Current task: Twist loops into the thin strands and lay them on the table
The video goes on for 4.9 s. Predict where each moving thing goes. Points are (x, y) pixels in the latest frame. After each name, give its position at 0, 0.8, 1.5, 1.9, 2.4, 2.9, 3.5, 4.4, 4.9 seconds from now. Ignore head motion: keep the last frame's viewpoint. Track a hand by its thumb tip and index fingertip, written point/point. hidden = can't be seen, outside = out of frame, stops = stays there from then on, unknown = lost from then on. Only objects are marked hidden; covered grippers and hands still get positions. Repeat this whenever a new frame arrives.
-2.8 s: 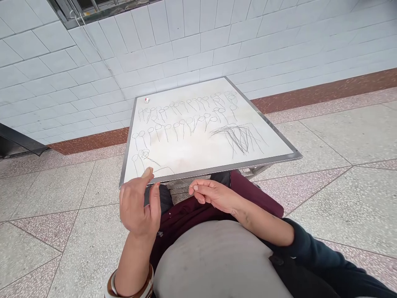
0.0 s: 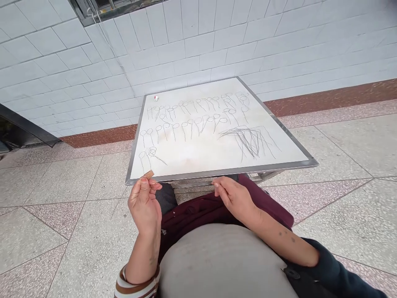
thin dark strand: (169, 182) (180, 188) (181, 187) (181, 188) (178, 189) (182, 194) (189, 174) (238, 142) hidden
left hand: (147, 177)/(151, 178) (169, 183)/(175, 182) (169, 184)/(174, 181) (170, 184)/(176, 184) (159, 182)/(163, 181) (167, 181)/(172, 182) (192, 180)/(196, 176) (178, 186)/(177, 182) (172, 189)/(173, 186)
right hand: (215, 185)/(210, 189) (189, 189)/(184, 192) (190, 189)/(185, 194) (190, 188)/(186, 194) (195, 192)/(192, 197) (191, 196)/(188, 195) (195, 186)/(195, 191) (240, 146)/(237, 148) (172, 163)/(172, 163)

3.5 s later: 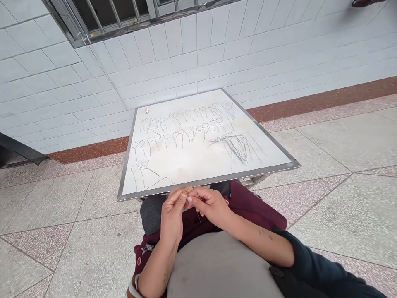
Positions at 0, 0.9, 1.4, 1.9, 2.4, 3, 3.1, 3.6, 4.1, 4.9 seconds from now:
thin dark strand: (181, 187) (227, 150) hidden hidden hidden hidden hidden hidden hidden hidden
thin dark looped strand: (147, 168) (147, 168) (147, 168) (154, 170) (162, 164) (166, 169) (166, 169) (173, 169) (178, 167) (184, 195)
thin dark looped strand: (150, 171) (150, 171) (150, 171) (155, 173) (161, 165) (165, 165) stops
left hand: (185, 193)/(189, 188) (172, 200)/(171, 195) (166, 203)/(168, 199) (161, 205)/(165, 202) (167, 204)/(169, 200) (170, 203)/(172, 201) (170, 203)/(173, 200) (174, 201)/(177, 198) (172, 201)/(174, 197) (175, 188)/(169, 178)
right hand: (188, 198)/(188, 204) (229, 154)/(228, 156) (165, 175)/(166, 174) (168, 174)/(167, 176) (173, 173)/(173, 174) (178, 167)/(177, 168) (176, 163)/(174, 164) (172, 162)/(171, 161) (179, 162)/(177, 163) (183, 183)/(181, 183)

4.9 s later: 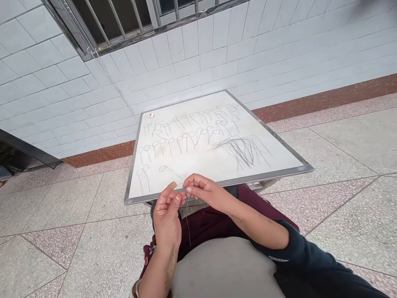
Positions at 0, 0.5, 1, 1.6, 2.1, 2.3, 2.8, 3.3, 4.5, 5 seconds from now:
thin dark looped strand: (187, 201) (199, 209) (195, 214) (210, 184) (208, 207) (206, 206) (201, 200) (207, 209) (203, 202) (194, 199)
left hand: (179, 194)/(173, 184) (182, 203)/(176, 187) (189, 221)/(189, 201) (165, 220)/(164, 200) (190, 205)/(189, 186) (193, 207)/(190, 187) (192, 211)/(186, 189) (191, 210)/(187, 188) (195, 196)/(187, 174) (193, 191)/(179, 172)
right hand: (186, 189)/(185, 189) (189, 192)/(185, 194) (199, 209)/(195, 214) (210, 183)/(206, 187) (197, 199)/(195, 202) (196, 204)/(193, 207) (197, 201)/(195, 204) (197, 200)/(194, 205) (200, 194)/(199, 194) (199, 200)/(192, 198)

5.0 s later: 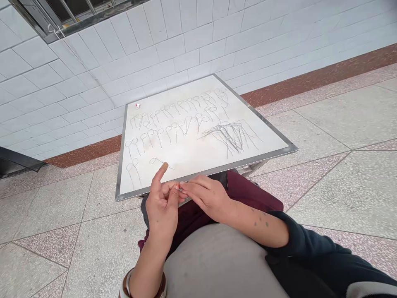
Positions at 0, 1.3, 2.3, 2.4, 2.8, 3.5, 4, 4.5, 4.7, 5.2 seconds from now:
thin dark looped strand: (183, 190) (180, 190) (177, 182) (174, 183) (175, 183) (174, 189) (171, 194) (176, 187) (182, 161) (216, 145)
left hand: (180, 183)/(166, 165) (173, 183)/(161, 167) (157, 178)/(146, 163) (161, 178)/(150, 162) (169, 177)/(160, 162) (161, 179)/(155, 168) (142, 182)/(135, 171) (166, 176)/(160, 165) (152, 174)/(149, 166) (172, 200)/(172, 198)
right hand: (188, 191)/(181, 190) (187, 193)/(180, 194) (190, 187)/(186, 188) (182, 188)/(178, 186) (181, 186)/(176, 188) (183, 192)/(179, 197) (194, 196)/(193, 202) (183, 193)/(183, 195) (192, 180)/(193, 182) (218, 148)/(217, 151)

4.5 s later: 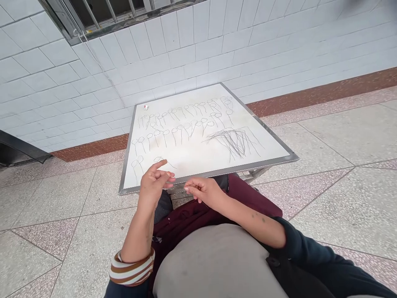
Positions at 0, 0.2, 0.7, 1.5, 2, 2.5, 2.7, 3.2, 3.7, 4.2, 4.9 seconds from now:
thin dark looped strand: (180, 182) (187, 159) (219, 148) (223, 140) hidden hidden hidden hidden hidden hidden hidden
thin dark looped strand: (163, 158) (163, 158) (163, 158) (163, 158) (163, 158) (163, 158) (163, 158) (170, 160) (174, 165) (173, 164) (187, 184)
left hand: (172, 170)/(165, 161) (159, 168)/(156, 161) (174, 197)/(174, 195) (170, 196)/(170, 193) (171, 196)/(172, 194) (171, 197)/(173, 196) (172, 198)/(173, 195) (161, 178)/(159, 175) (161, 162)/(160, 158) (159, 168)/(155, 162) (173, 176)/(169, 163)
right hand: (186, 188)/(186, 190) (195, 177)/(196, 180) (221, 151)/(220, 153) (222, 144)/(222, 144) (197, 154)/(196, 154) (179, 167)/(179, 167) (179, 168)/(180, 166) (183, 171)/(182, 169) (190, 173)/(184, 170) (192, 180)/(185, 177) (182, 169)/(181, 173)

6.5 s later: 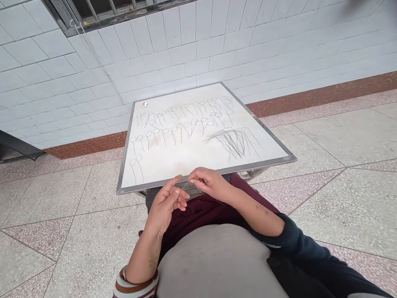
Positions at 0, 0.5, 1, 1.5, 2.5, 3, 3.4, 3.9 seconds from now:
thin dark looped strand: (188, 181) (187, 195) (184, 193) (186, 193) (199, 196) (192, 191) (189, 186) (184, 184)
left hand: (180, 187)/(181, 177) (187, 199)/(184, 182) (172, 202)/(170, 185) (183, 191)/(182, 176) (186, 189)/(183, 171) (184, 184)/(177, 167) (184, 178)/(173, 166) (181, 179)/(173, 167)
right hand: (192, 181)/(190, 184) (191, 195)/(191, 201) (191, 189)/(187, 195) (188, 191)/(187, 196) (192, 184)/(190, 188) (189, 183)/(187, 183) (188, 183)/(185, 183) (188, 184)/(182, 185)

